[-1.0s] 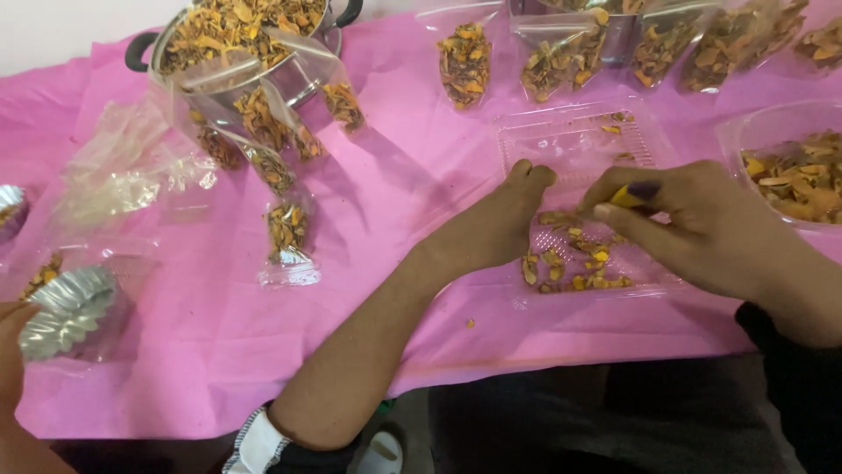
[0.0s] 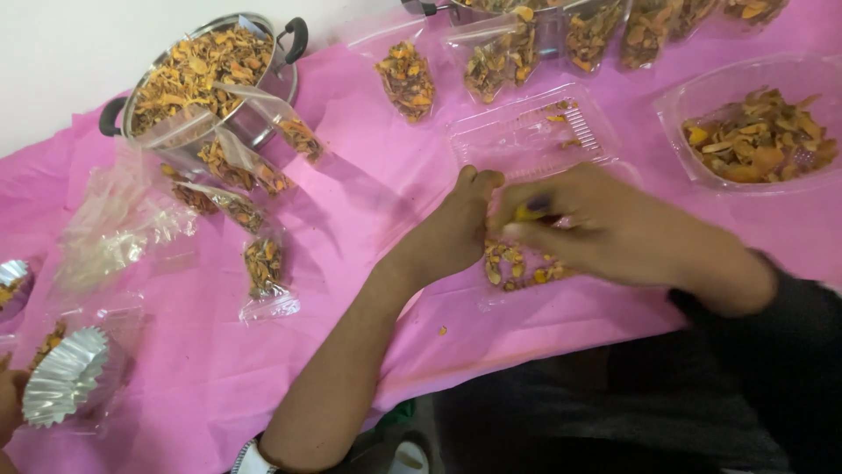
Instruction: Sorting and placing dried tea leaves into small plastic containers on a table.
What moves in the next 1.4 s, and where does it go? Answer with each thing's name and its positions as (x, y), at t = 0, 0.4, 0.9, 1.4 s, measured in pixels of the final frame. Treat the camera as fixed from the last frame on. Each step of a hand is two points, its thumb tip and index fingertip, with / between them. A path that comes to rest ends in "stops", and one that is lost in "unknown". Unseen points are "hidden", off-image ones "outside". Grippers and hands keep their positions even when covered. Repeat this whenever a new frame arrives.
yellow and black utility knife: (530, 211) (668, 232) (623, 246) (623, 176)
left hand: (471, 224)/(502, 203) (474, 228)/(507, 206) (487, 204)/(495, 211) (470, 219)/(492, 213)
right hand: (507, 223)/(504, 248) (638, 242)/(622, 243) (594, 266)/(627, 276) (585, 220)/(593, 220)

